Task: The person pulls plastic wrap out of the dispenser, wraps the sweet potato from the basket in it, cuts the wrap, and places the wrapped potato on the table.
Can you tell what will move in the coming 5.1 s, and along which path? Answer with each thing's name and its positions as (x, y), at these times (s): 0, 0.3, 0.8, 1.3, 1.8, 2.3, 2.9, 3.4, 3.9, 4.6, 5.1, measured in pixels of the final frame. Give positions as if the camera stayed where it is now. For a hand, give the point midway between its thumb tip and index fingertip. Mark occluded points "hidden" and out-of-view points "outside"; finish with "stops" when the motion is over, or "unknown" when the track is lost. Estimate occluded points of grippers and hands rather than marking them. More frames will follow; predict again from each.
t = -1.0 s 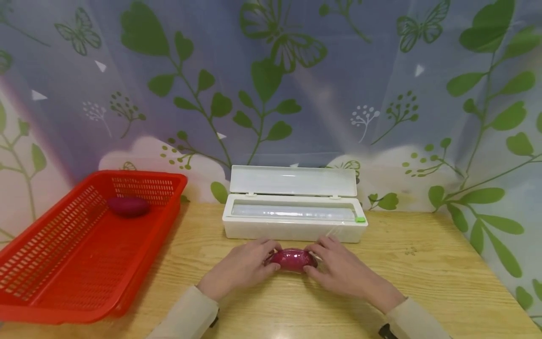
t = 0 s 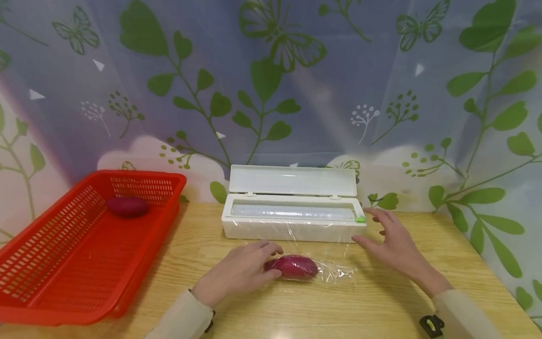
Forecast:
purple sweet potato: (293, 266) (306, 271) stops
clear plastic wrap sheet: (298, 257) (320, 259) stops
left hand: (281, 258) (286, 249) (307, 234) (336, 219) (348, 216) (351, 220) (351, 220) (351, 222) (349, 222) stops

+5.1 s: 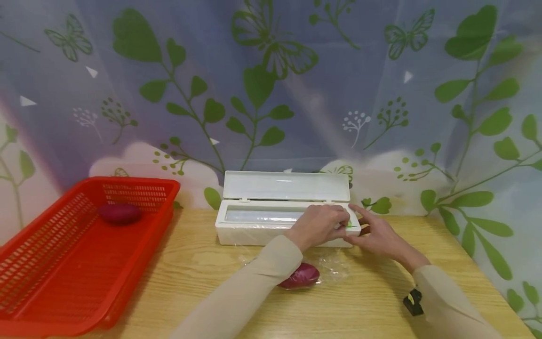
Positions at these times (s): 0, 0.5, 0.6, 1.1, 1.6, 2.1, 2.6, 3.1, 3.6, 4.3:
green slide cutter: (350, 224) (334, 224) (331, 225) (324, 223) (307, 223) (294, 223) (288, 222) (264, 222) (257, 222) (252, 222)
left hand: (340, 225) (325, 225) (322, 225) (316, 224) (303, 223) (293, 223) (285, 221) (264, 222) (258, 222) (253, 222)

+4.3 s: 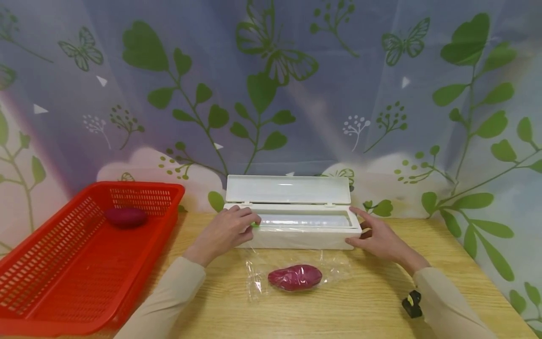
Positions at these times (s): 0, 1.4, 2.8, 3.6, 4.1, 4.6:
green slide cutter: (255, 224) (234, 223) (230, 223) (225, 224) stops
left hand: (256, 224) (237, 223) (231, 223) (226, 221) (227, 233) (229, 219)

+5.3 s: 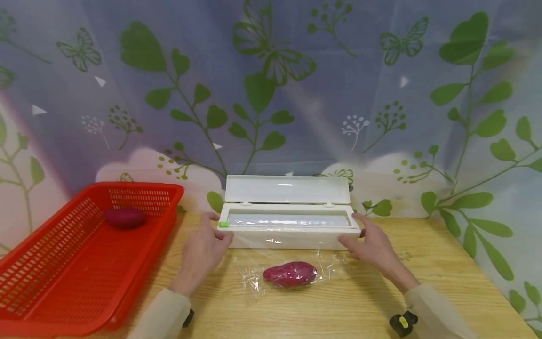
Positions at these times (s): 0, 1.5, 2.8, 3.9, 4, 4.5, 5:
clear plastic wrap sheet: (290, 264) (289, 259) (293, 273) (292, 274) (294, 274) (293, 269) (293, 282)
left hand: (227, 222) (235, 232) (251, 265) (285, 265) (287, 268) (284, 262) (275, 274)
right hand: (342, 222) (336, 243) (344, 270) (302, 266) (303, 266) (307, 264) (311, 273)

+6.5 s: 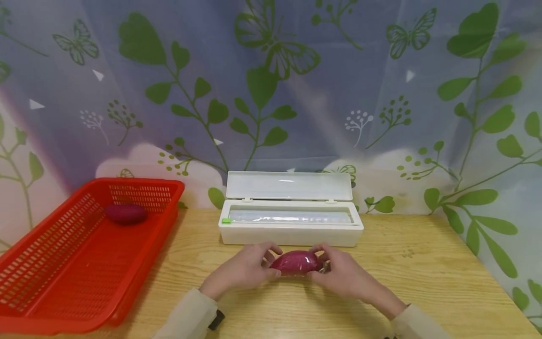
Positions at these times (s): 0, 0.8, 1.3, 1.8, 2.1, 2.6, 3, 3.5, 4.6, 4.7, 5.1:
purple sweet potato: (296, 263) (297, 269) (295, 265) (296, 266) (297, 266) (319, 258) (352, 254) (397, 249) (425, 242) stops
clear plastic wrap sheet: (296, 263) (297, 269) (295, 265) (296, 266) (297, 266) (319, 258) (352, 254) (396, 249) (425, 242) stops
left hand: (282, 261) (285, 265) (283, 261) (278, 244) (257, 224) stops
right hand: (307, 261) (310, 266) (301, 260) (300, 263) (302, 264) (323, 258) (355, 255) (397, 250) (426, 242) stops

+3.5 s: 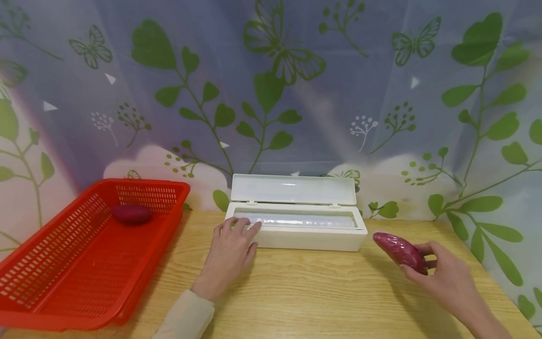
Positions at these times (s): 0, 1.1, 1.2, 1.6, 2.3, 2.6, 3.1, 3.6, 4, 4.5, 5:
purple sweet potato: (401, 253) (429, 247) stops
clear plastic wrap sheet: (401, 253) (429, 247) (429, 247) (429, 248) stops
left hand: (259, 230) (259, 229) (259, 229) (259, 230) (262, 225) (262, 225) (260, 216) (256, 213) (251, 212) (249, 211) (246, 207)
right hand: (401, 255) (430, 248) (430, 248) (430, 248) (389, 236) (368, 230) (342, 218) (338, 214) stops

